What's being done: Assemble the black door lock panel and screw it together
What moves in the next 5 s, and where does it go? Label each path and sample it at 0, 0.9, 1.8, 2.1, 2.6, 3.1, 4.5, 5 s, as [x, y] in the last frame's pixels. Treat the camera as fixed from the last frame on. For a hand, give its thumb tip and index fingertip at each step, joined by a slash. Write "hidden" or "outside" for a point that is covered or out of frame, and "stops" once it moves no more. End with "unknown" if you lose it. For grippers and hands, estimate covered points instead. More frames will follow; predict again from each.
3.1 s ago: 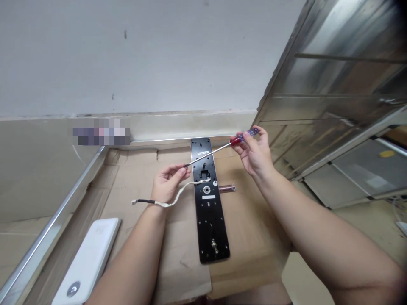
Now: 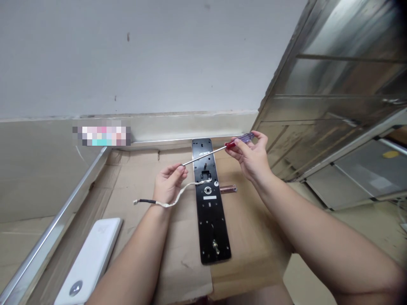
screwdriver with purple and red handle: [228, 146] [239, 137] [244, 135] [246, 133] [262, 128] [236, 126] [209, 124] [203, 126]
black door lock panel with white cable: [210, 201] [210, 201] [220, 221] [220, 223] [221, 225] stops
left hand: [185, 167]/[180, 166] [204, 175]/[203, 172] [218, 193]/[218, 188] [218, 193]/[209, 173] [219, 194]/[196, 162] stops
right hand: [237, 139]/[253, 135] [250, 131]/[266, 130] [255, 128]/[270, 128] [258, 126]/[276, 125] [275, 126]/[335, 96] [238, 127]/[287, 87] [208, 107]/[231, 83] [206, 95]/[230, 97]

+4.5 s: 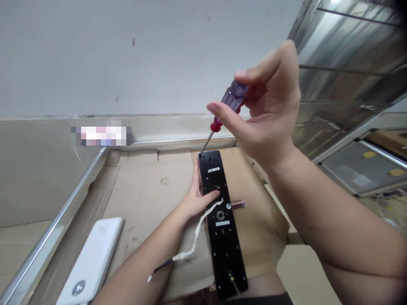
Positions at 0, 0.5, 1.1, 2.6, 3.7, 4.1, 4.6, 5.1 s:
screwdriver with purple and red handle: [217, 124] [213, 125] [208, 126] [208, 124] [204, 126] stops
right hand: [217, 109]/[236, 89] [217, 98]/[236, 101] [219, 101]/[224, 102] [209, 110]/[224, 95] [209, 102]/[223, 101] [209, 103]/[219, 100] [206, 102]/[219, 99] [204, 99]/[220, 100]

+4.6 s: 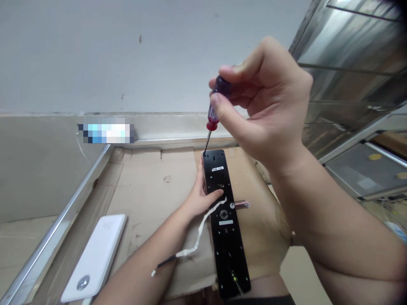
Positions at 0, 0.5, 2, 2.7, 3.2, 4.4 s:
screwdriver with purple and red handle: [212, 125] [212, 123] [213, 125] [222, 122] hidden [238, 191]
black door lock panel with white cable: [225, 219] [224, 219] [225, 219] [225, 220] [224, 220] [215, 209]
left hand: [224, 191]/[200, 158] [224, 191]/[201, 157] [224, 191]/[202, 157] [225, 191]/[202, 157] [225, 190]/[208, 166] [217, 178]/[215, 173]
right hand: [217, 99]/[230, 95] [216, 95]/[232, 96] [220, 122]/[231, 83] [228, 121]/[246, 82] unknown

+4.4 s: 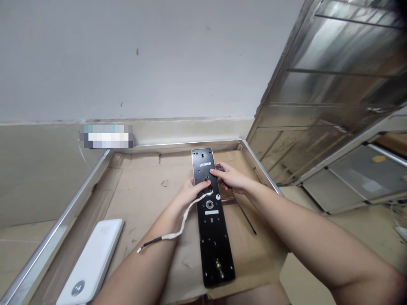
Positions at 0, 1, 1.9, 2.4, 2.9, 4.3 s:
screwdriver with purple and red handle: [234, 196] [234, 186] [237, 188] stops
black door lock panel with white cable: [211, 213] [216, 199] stops
left hand: [213, 182]/[212, 178] [206, 177]/[210, 172] [208, 180]/[212, 174] [208, 180]/[213, 173] [209, 181]/[213, 169] unknown
right hand: [210, 171]/[212, 171] [216, 161]/[219, 164] [215, 163]/[217, 168] stops

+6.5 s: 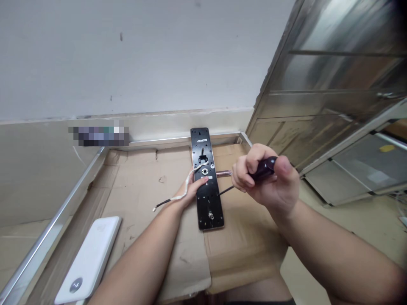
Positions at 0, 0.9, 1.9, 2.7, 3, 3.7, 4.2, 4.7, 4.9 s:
screwdriver with purple and red handle: [253, 177] [245, 190] [235, 168] [228, 176] [237, 169] [231, 173] [233, 172] [232, 174] [238, 166]
left hand: [209, 177]/[205, 167] [208, 177]/[204, 166] [208, 177]/[205, 167] [207, 177]/[199, 166] [207, 180]/[198, 167] [212, 184]/[207, 186] [219, 199]/[224, 192] stops
right hand: [285, 156]/[259, 175] [282, 206]/[249, 192] [260, 135]/[233, 173] [256, 149]/[233, 168] [274, 143]/[243, 156] [265, 148]/[243, 155] [260, 143]/[243, 153] [264, 149]/[242, 157] [261, 134]/[236, 165]

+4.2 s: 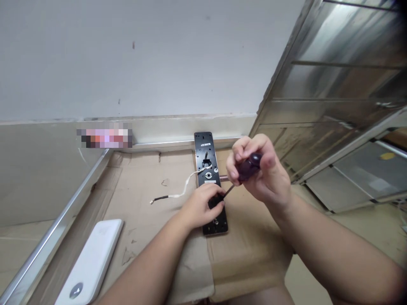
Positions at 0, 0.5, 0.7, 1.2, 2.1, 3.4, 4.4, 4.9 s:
screwdriver with purple and red handle: [242, 176] [241, 179] [247, 171] [252, 177] [254, 181] [239, 175] [254, 169] [249, 175]
right hand: [270, 149]/[251, 158] [274, 155]/[251, 162] [270, 140]/[244, 170] [275, 143]/[251, 173] [275, 146]/[250, 187] [269, 147]/[240, 166] [292, 128]/[259, 165] [293, 146]/[259, 163]

